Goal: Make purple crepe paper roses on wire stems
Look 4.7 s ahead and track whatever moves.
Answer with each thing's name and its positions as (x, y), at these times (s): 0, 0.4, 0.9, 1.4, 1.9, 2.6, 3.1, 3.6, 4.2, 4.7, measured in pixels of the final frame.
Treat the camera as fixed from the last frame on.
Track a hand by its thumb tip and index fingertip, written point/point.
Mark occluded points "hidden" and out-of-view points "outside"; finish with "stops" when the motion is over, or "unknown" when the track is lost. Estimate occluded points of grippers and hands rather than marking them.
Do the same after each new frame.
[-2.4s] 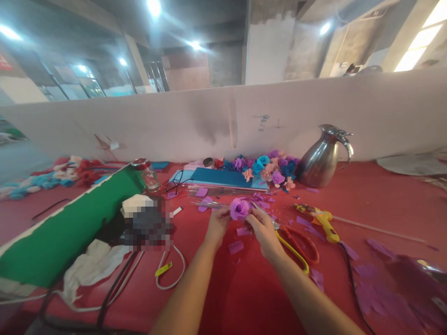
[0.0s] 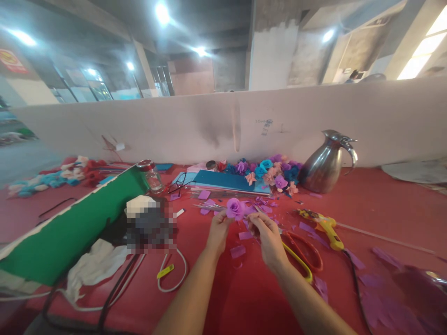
purple crepe paper rose: (235, 209) (239, 212) (239, 212) (235, 207) (233, 202) (231, 204) (238, 212) (244, 209) stops
left hand: (236, 216)/(238, 214) (236, 220)/(239, 214) (238, 218)/(240, 214) (235, 214)/(237, 213) (233, 211)/(235, 214) (234, 214)/(229, 213) (242, 220)/(240, 217) (244, 221)/(243, 221) (246, 220)/(248, 218) (246, 222)/(248, 216)
right hand: (252, 218)/(250, 224) (247, 217)/(247, 231) (248, 220)/(248, 226) (253, 216)/(254, 227) (377, 203)/(415, 193) (275, 212)/(266, 209) (243, 229)/(239, 224) (244, 227)/(237, 227) stops

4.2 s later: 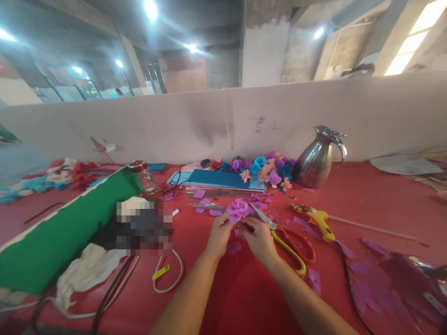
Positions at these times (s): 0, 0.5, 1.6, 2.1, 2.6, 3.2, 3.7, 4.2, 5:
left hand: (240, 217)/(243, 215) (241, 219)/(243, 213) (238, 218)/(242, 220) (238, 219)/(241, 221) (238, 219)/(240, 216) (236, 217)/(236, 213) (236, 217)/(236, 213) (238, 219)/(238, 214) (233, 216)/(232, 210)
right hand: (239, 225)/(232, 225) (240, 226)/(231, 225) (245, 219)/(246, 225) (248, 216)/(248, 224) (247, 217)/(248, 225) (251, 215)/(249, 224) (247, 218)/(247, 222) (247, 218)/(248, 221) (245, 218)/(244, 224)

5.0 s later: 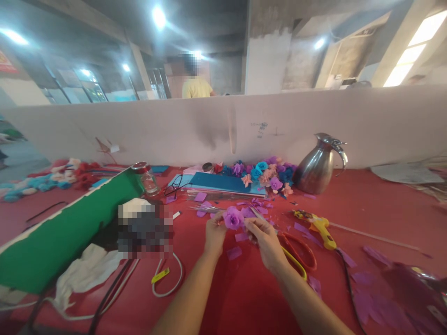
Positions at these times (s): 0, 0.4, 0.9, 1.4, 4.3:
purple crepe paper rose: (233, 219) (227, 214) (224, 209) (221, 209) (233, 215)
right hand: (246, 222)/(245, 229) (249, 223)/(247, 226) (248, 225)/(245, 224) (238, 233)/(236, 235) (260, 248)/(255, 247)

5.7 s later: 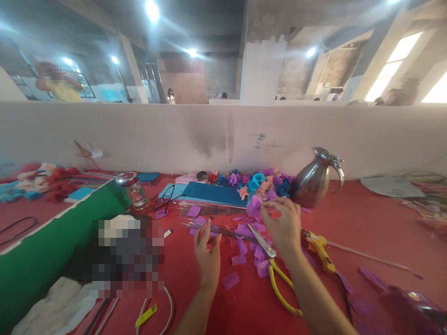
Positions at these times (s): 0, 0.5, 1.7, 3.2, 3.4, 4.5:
purple crepe paper rose: (256, 207) (274, 174) (269, 177) stops
scissors with yellow and red handles: (277, 264) (277, 264) (280, 261) (295, 271) (294, 266) (303, 277)
right hand: (265, 206)/(262, 207) (279, 171)/(278, 172) (302, 297)/(293, 277) (312, 301)/(296, 274) (296, 293)/(289, 272) (257, 271)/(244, 269)

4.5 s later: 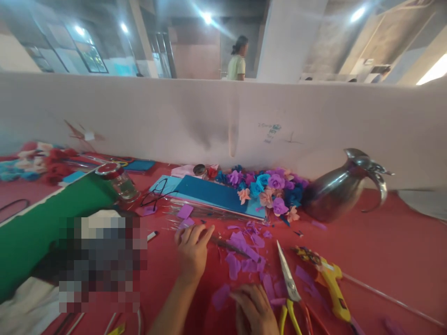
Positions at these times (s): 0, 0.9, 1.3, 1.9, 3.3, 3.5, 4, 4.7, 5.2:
scissors with yellow and red handles: (295, 301) (295, 301) (295, 301) (295, 301) (295, 301) (295, 301) (295, 301) (300, 310) outside
thin wire stem: hidden hidden hidden hidden outside outside (233, 326) (209, 302) (200, 292)
left hand: (202, 233)/(214, 228) (207, 258)/(216, 255) (242, 291)/(243, 271) (176, 260)/(186, 260) outside/(220, 329) outside/(221, 329) outside/(220, 315) (202, 314)/(194, 303) (188, 306)/(184, 298)

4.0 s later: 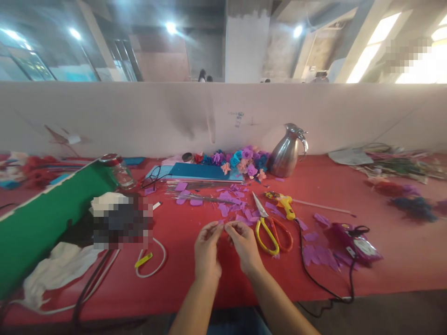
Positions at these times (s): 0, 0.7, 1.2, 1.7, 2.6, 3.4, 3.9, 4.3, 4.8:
scissors with yellow and red handles: (268, 224) (267, 223) (275, 236) (226, 265) (224, 248) (234, 249) (240, 251) (251, 257) (270, 227)
thin wire stem: (224, 223) (208, 220) (201, 216) (203, 222) (198, 227) (198, 219) (225, 204) (231, 212) (218, 203)
left hand: (224, 227)/(216, 224) (204, 224)/(198, 225) (195, 222)/(191, 224) (202, 222)/(198, 227) (188, 230)/(192, 233) (192, 217)/(197, 217) (220, 206)/(220, 208) (223, 219)/(228, 220) (211, 207)/(217, 206)
right hand: (226, 225)/(226, 229) (269, 237)/(267, 224) (268, 254)/(268, 236) (227, 260)/(223, 266) (217, 250)/(221, 253) (241, 255)/(232, 243) (249, 261)/(237, 244) (259, 266)/(248, 249) (274, 233)/(271, 222)

